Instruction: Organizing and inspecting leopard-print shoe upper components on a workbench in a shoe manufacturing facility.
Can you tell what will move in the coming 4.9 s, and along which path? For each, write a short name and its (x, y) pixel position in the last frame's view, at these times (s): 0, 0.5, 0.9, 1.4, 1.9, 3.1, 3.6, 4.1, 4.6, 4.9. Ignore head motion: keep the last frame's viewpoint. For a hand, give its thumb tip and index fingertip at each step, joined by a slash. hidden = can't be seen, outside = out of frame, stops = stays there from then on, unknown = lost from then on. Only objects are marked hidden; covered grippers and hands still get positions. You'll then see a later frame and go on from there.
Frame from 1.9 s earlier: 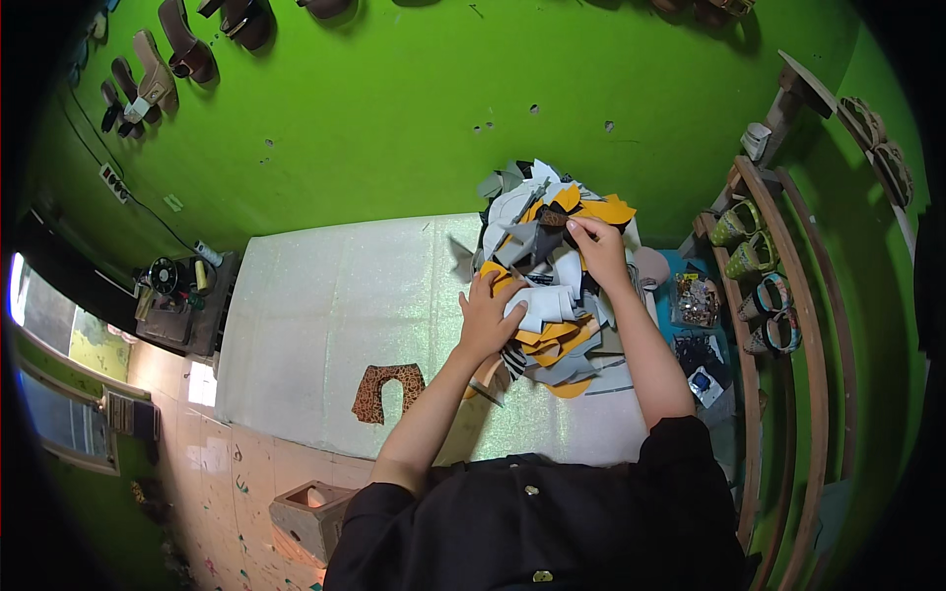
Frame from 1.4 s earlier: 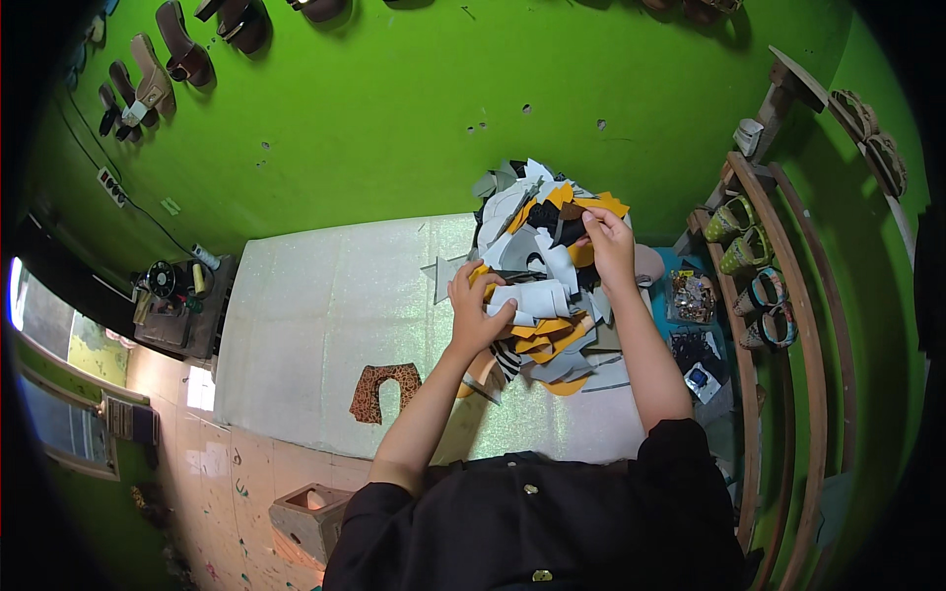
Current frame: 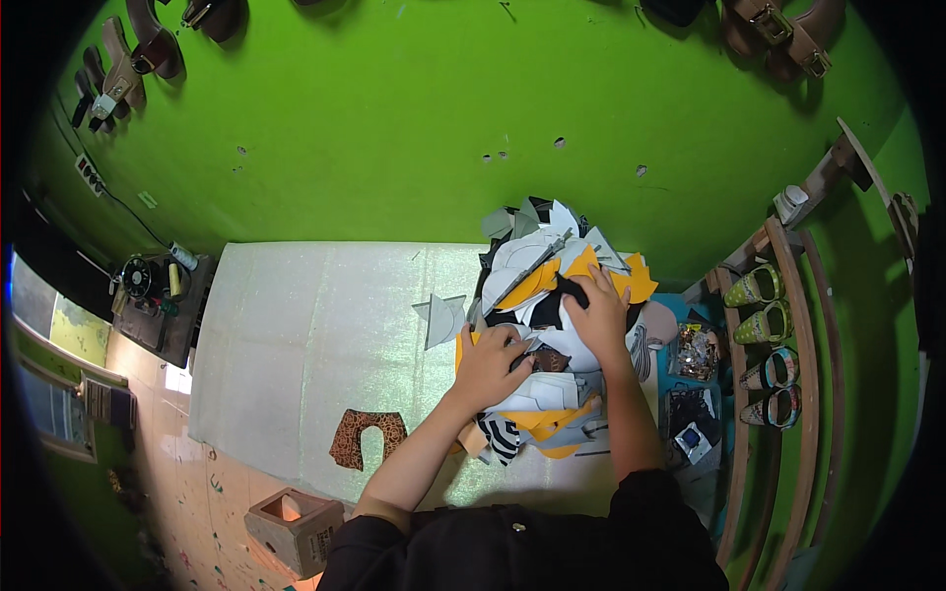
left hand: (530, 364)/(527, 347) (529, 365)/(530, 346) (531, 371)/(535, 352) (536, 327)/(537, 326) (517, 335)/(504, 263) (525, 349)/(536, 330) (525, 364)/(534, 337) (521, 364)/(522, 348) (511, 304)/(500, 309) (520, 311)/(499, 302)
right hand: (567, 300)/(575, 280) (584, 303)/(594, 275) (557, 310)/(573, 267) (572, 279)/(576, 262) (550, 321)/(566, 263) (562, 269)/(571, 256) (547, 327)/(561, 258) (541, 301)/(560, 254) unknown

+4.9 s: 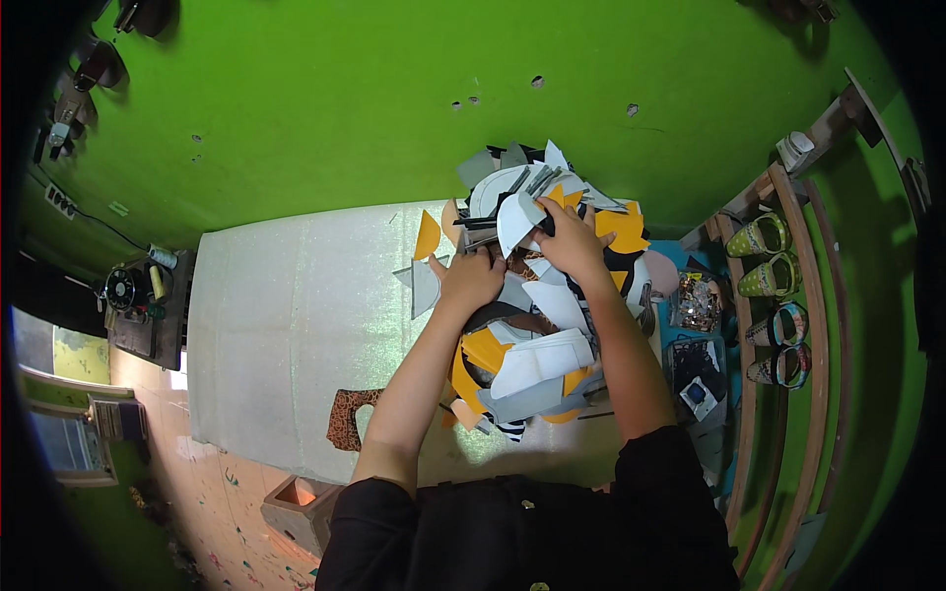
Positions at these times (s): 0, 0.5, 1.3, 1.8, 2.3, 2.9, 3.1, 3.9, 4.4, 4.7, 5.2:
leopard-print shoe upper: hidden hidden hidden hidden hidden hidden hidden (541, 257) (533, 238) (517, 241) (527, 253)
zebra-print offcut: hidden hidden (460, 230) (461, 232) (451, 223) (421, 226) stops
left hand: (507, 269)/(485, 260) (511, 250)/(499, 256) (545, 261)/(514, 255) (546, 267)/(498, 250) (539, 268)/(501, 254) (528, 282)/(513, 272) (534, 252)/(516, 250) (505, 259)/(503, 240) (506, 245)/(475, 210) (517, 274)/(501, 249) (480, 244)/(480, 234)

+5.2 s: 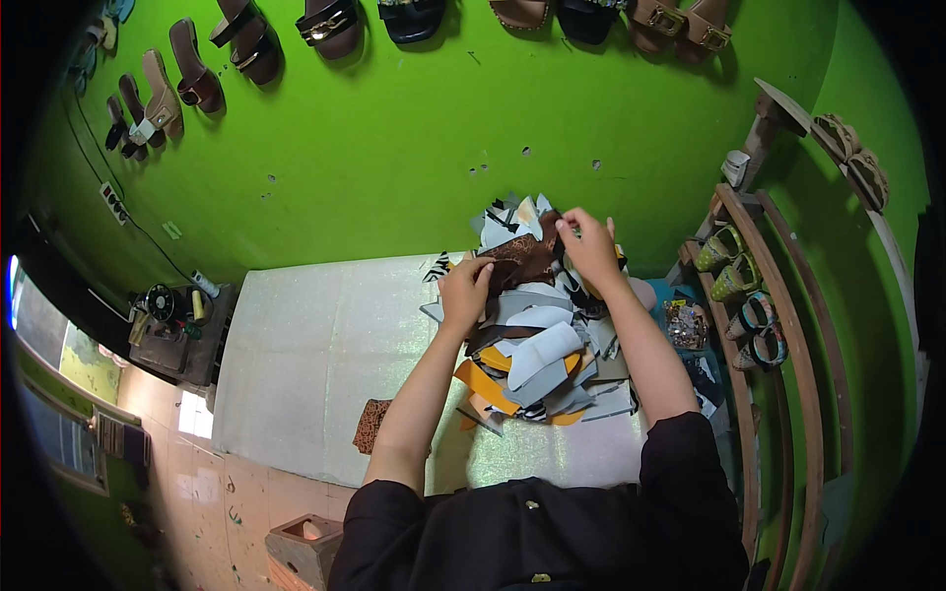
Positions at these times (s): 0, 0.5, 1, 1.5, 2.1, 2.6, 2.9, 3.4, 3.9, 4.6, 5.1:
leopard-print shoe upper: (520, 259) (524, 281) (423, 352) (300, 428) (362, 415) (378, 407) (377, 407) (377, 407) (377, 407) (377, 407) hidden
leopard-print shoe upper: hidden hidden hidden hidden hidden hidden hidden (446, 295) (438, 250) (159, 388) (329, 411)
left hand: (490, 269)/(490, 264) (544, 289)/(519, 228) (408, 314)/(412, 304) (364, 419)/(361, 402) (380, 412)/(376, 413) (390, 403)/(378, 392) (401, 430)/(401, 404) (392, 404)/(395, 386) (376, 354)/(375, 340) (341, 351)/(349, 347) (378, 413)/(376, 412)
right hand: (560, 226)/(565, 226) (534, 252)/(548, 255) (489, 354)/(482, 329) (374, 404)/(359, 359) (407, 415)/(410, 416) (427, 413)/(438, 414) (417, 426)/(420, 406) (543, 298)/(552, 285) (529, 231)/(540, 226) (385, 378)/(390, 364) (427, 415)/(433, 410)

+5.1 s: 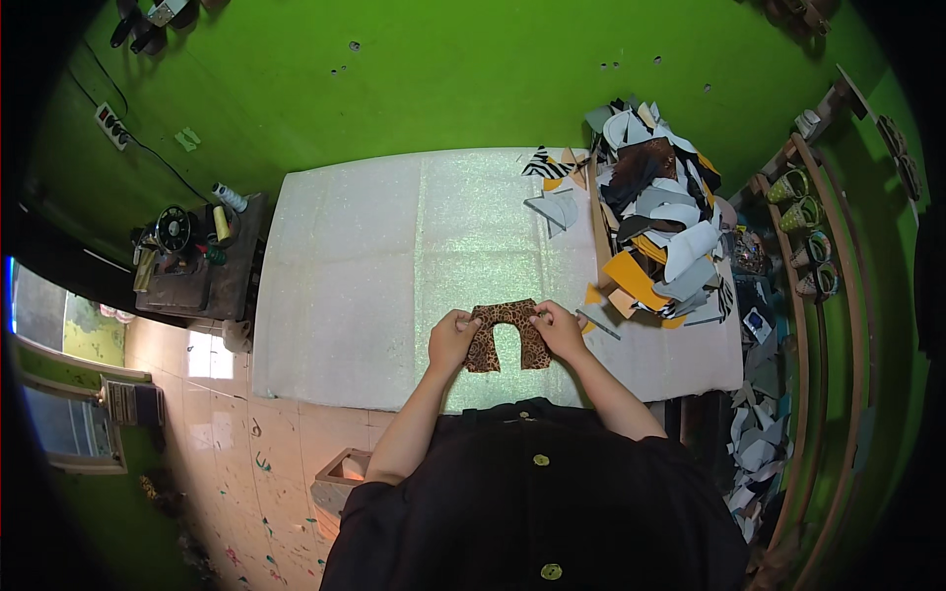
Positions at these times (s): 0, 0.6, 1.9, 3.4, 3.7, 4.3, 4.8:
leopard-print shoe upper: (506, 315) (506, 306) (529, 316) (529, 316) (529, 316) (529, 316) hidden
leopard-print shoe upper: hidden hidden (641, 169) (675, 155) (670, 166) (584, 204) (509, 307)
left hand: (480, 322)/(473, 321) (500, 327)/(501, 303) (500, 315)/(498, 294) (632, 208)/(632, 168) (662, 184)/(671, 132) (555, 201)/(568, 191) (483, 305)/(476, 306)
right hand: (532, 320)/(536, 315) (515, 329)/(518, 301) (559, 241)/(554, 222) (722, 134)/(722, 135) (670, 164)/(679, 159) (609, 230)/(608, 222) (536, 306)/(542, 303)

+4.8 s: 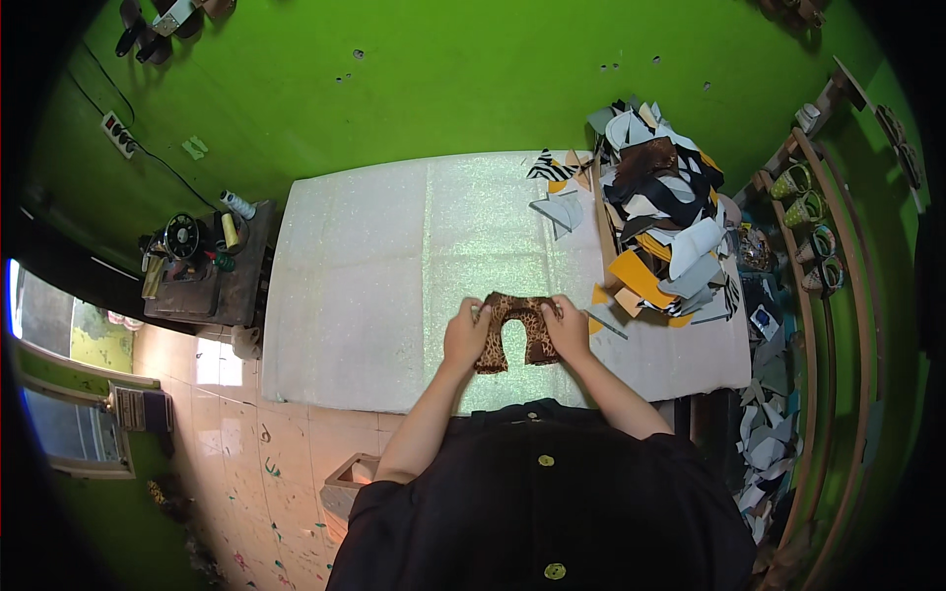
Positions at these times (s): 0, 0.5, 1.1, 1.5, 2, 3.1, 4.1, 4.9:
leopard-print shoe upper: hidden hidden hidden hidden hidden (730, 164) (546, 314) (528, 309)
left hand: (490, 307)/(483, 309) (489, 330)/(472, 311) (506, 318)/(503, 300) (503, 323)/(499, 300) (502, 329)/(505, 308) (551, 293)/(546, 270) (493, 308)/(492, 309) (498, 328)/(490, 304)
right hand: (543, 308)/(549, 305) (528, 321)/(538, 300) (522, 318)/(524, 294) (522, 324)/(528, 296) (523, 329)/(527, 306) (711, 176)/(727, 167) (552, 319)/(551, 314) (531, 335)/(527, 317)

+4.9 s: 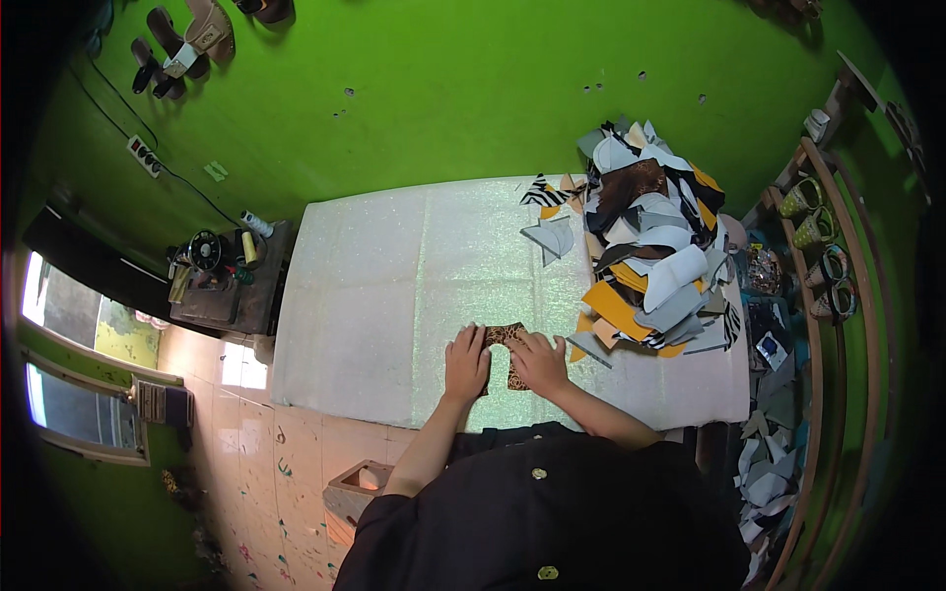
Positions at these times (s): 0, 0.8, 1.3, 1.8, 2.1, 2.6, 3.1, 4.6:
leopard-print shoe upper: (500, 335) (516, 355) (516, 355) (516, 355) (516, 355) (516, 355) (516, 355) hidden
leopard-print shoe upper: (628, 186) (617, 194) (620, 187) (647, 141) (667, 131) (615, 285) (570, 372) (493, 338)
leopard-print shoe upper: hidden hidden hidden hidden (686, 165) (610, 356) (591, 405) (597, 365)
left hand: (485, 350)/(478, 327) (503, 336)/(503, 321) (523, 320)/(526, 307) (538, 278)/(543, 267) (573, 244)/(567, 213) (594, 319)/(598, 298) (566, 374)/(567, 368) (475, 362)/(465, 355)
right hand: (516, 359)/(513, 341) (636, 201)/(626, 190) (634, 203)/(622, 194) (685, 147)/(682, 133) (700, 144)/(695, 120) (626, 315)/(629, 245) (597, 388)/(603, 363) (511, 340)/(517, 315)

